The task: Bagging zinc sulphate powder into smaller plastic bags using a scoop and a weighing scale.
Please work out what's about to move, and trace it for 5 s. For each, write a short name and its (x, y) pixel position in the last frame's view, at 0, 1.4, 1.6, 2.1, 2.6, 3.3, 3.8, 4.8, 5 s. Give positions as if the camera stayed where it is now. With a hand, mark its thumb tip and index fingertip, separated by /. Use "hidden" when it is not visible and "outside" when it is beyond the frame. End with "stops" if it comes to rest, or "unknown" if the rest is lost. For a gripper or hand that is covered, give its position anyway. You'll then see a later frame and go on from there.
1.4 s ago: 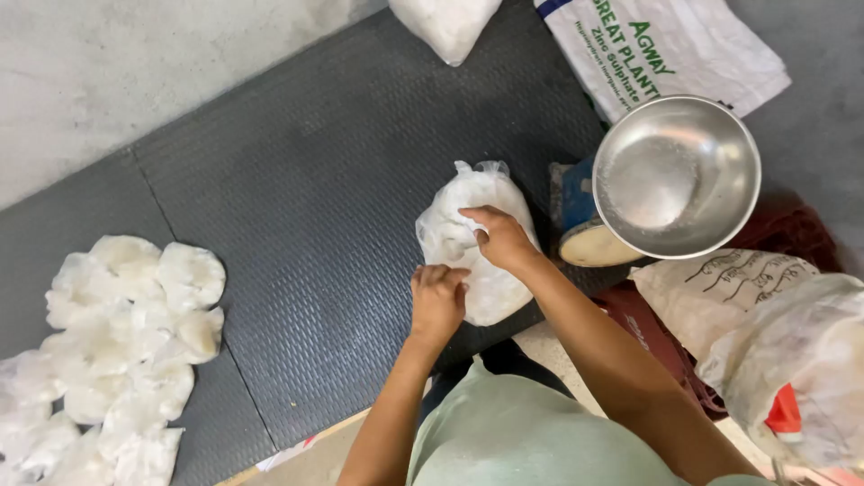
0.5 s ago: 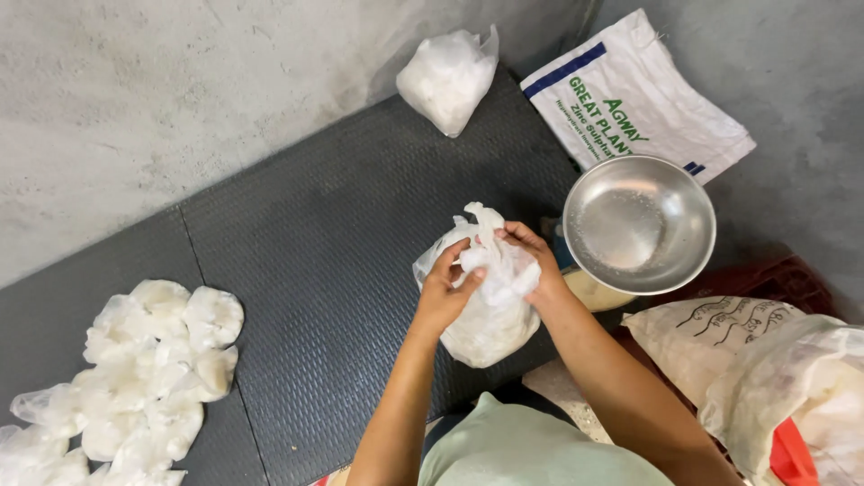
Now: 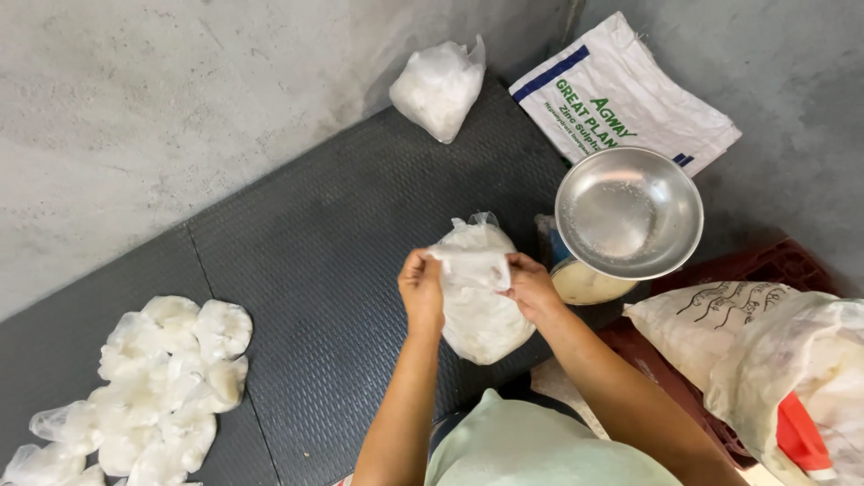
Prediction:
thin translucent plastic bag: (471, 267) (463, 278) (496, 252) (604, 248) (612, 227) (626, 224) (606, 228) (603, 237) (619, 241)
left hand: (439, 257)/(441, 259) (425, 254)/(426, 258) (461, 254)/(458, 250) (624, 221)/(632, 201) (597, 227)/(600, 192) (590, 242)/(604, 225) (567, 245)/(579, 211) (599, 292)/(598, 239) (606, 305)/(615, 251)
right hand: (500, 267)/(502, 260) (498, 269)/(487, 269) (555, 241)/(540, 231) (639, 230)/(640, 217) (662, 213)/(665, 189) (707, 192)/(684, 182) (661, 247)/(664, 194) (656, 270)/(647, 218) (658, 300)/(678, 253)

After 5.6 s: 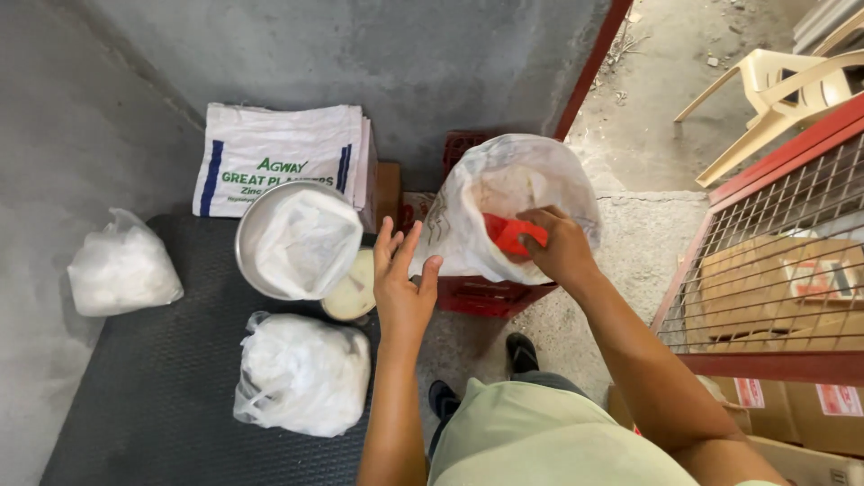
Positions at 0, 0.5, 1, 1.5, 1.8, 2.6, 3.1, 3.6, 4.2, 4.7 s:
thin translucent plastic bag: (306, 243) (306, 243) (306, 243) (306, 243) (306, 243) (306, 243) (306, 243) (306, 243) (306, 243) (275, 245)
red plastic scoop: (513, 235) (510, 228) (532, 205) (524, 211) (505, 200) (508, 215) (504, 217) (544, 204) (353, 227) (295, 223)
large open white sack of powder: (513, 207) (523, 197) (510, 216) (502, 218) (504, 192) (511, 210) (514, 214) (523, 196) (504, 206) (504, 206)
left hand: (437, 255)/(418, 224) (495, 228)/(461, 204) (475, 226)/(441, 202) (458, 230)/(436, 218) (451, 181)/(446, 189) (474, 226)/(443, 210) (469, 229)/(453, 210) (476, 207)/(457, 190) (298, 288)/(267, 272) (290, 282)/(262, 269)
right hand: (524, 238)/(521, 217) (530, 247)/(526, 232) (550, 216)/(550, 213) (543, 214)/(543, 212) (521, 214)/(527, 205) (524, 225)/(530, 214) (516, 224)/(523, 213) (571, 201)/(576, 189) (380, 219)/(384, 199) (321, 228)/(319, 212)

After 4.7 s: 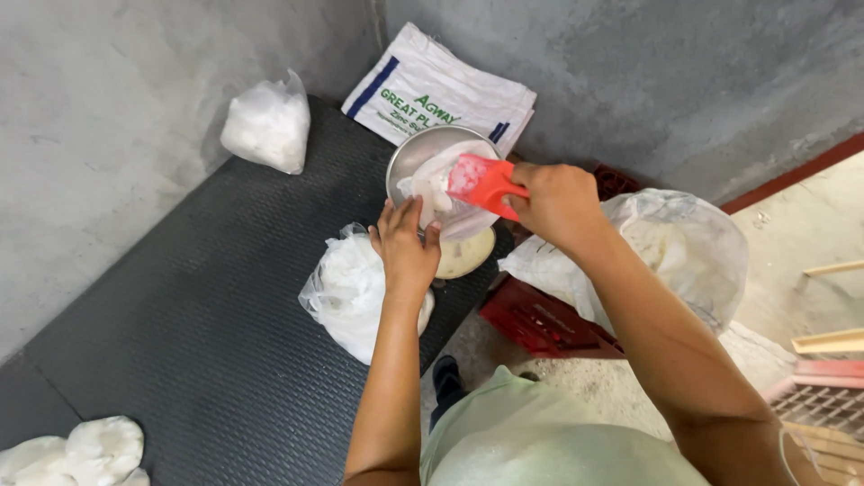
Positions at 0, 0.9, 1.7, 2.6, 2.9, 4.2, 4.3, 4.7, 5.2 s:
thin translucent plastic bag: (443, 189) (448, 205) (448, 205) (448, 205) (448, 205) (448, 205) (446, 205) (450, 200) (456, 202)
red plastic scoop: (486, 184) (725, 291) (644, 306) (630, 274) (639, 276) (554, 233) (518, 212) (490, 184) (585, 223)
large open white sack of powder: (655, 263) (655, 263) (671, 290) (654, 283) (657, 284) (672, 291) stops
left hand: (436, 229)/(421, 202) (609, 286)/(597, 256) (612, 295)/(572, 262) (593, 272)/(573, 249) (598, 274)/(576, 249) (457, 263)/(429, 234) (451, 256)/(426, 226) (445, 246)/(421, 219) (520, 249)/(497, 209)
right hand: (508, 202)/(515, 187) (754, 296)/(755, 301) (655, 329)/(665, 315) (642, 291)/(648, 281) (651, 292)/(660, 286) (586, 245)/(593, 223) (540, 227)/(542, 202) (516, 197)/(515, 188) (606, 230)/(616, 235)

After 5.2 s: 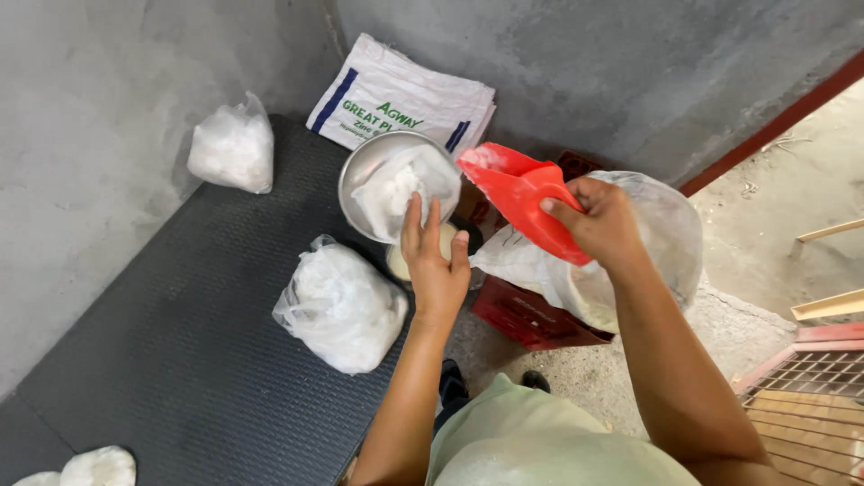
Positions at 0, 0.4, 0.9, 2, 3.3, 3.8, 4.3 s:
red plastic scoop: (527, 198) (664, 235) (629, 279) (584, 259) (630, 240) (454, 185) (409, 177)
large open white sack of powder: (621, 257) (621, 257) (643, 250) (624, 252) (618, 256) stops
left hand: (462, 233)/(433, 196) (550, 246)/(529, 211) (588, 267)/(572, 230) (566, 256)/(563, 215) (531, 276)/(508, 243) (392, 241)/(373, 208) (381, 227)/(361, 199)
right hand: (547, 203)/(559, 207) (696, 244)/(700, 252) (646, 296)/(651, 285) (594, 277)/(603, 270) (670, 254)/(676, 241) (481, 194)/(483, 172) (437, 182)/(430, 175)

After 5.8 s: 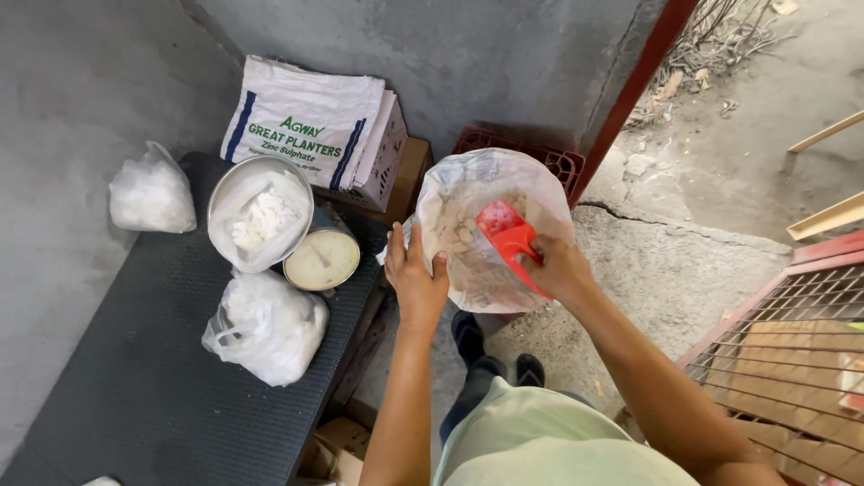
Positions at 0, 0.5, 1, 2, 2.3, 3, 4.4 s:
red plastic scoop: (509, 238) (484, 226) (486, 229) (453, 260) (366, 257) (243, 214) (511, 271)
left hand: (443, 256)/(414, 225) (429, 244)/(416, 210) (428, 244)/(417, 210) (384, 292)/(354, 263) (318, 297)/(283, 275) (260, 286)/(225, 266) (439, 283)/(415, 253)
right hand: (520, 258)/(532, 250) (486, 238)/(496, 233) (491, 242)/(502, 237) (482, 271)/(492, 258) (394, 261)/(407, 246) (268, 215)/(271, 213) (529, 280)/(540, 270)

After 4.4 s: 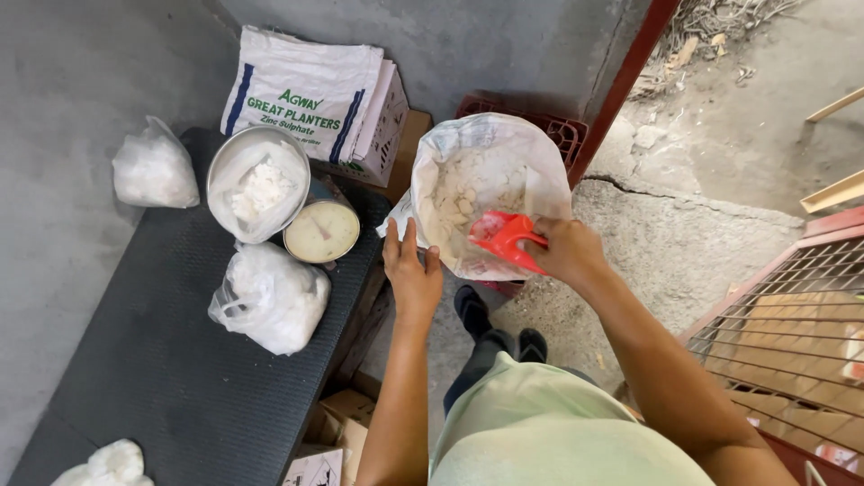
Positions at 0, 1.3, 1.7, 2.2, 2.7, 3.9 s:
red plastic scoop: (506, 238) (490, 212) (484, 219) (475, 204) (470, 197) (456, 237)
large open white sack of powder: (486, 196) (479, 211) (476, 211) (476, 211) (476, 211) (471, 203)
left hand: (434, 249)/(410, 219) (421, 230)/(405, 200) (420, 231)/(405, 200) (418, 231)/(404, 202) (419, 233)/(404, 203) (382, 278)/(355, 255)
right hand: (524, 246)/(535, 237) (500, 222)/(511, 215) (491, 236)/(502, 227) (482, 216)/(492, 211) (478, 208)/(487, 203) (481, 251)/(495, 239)

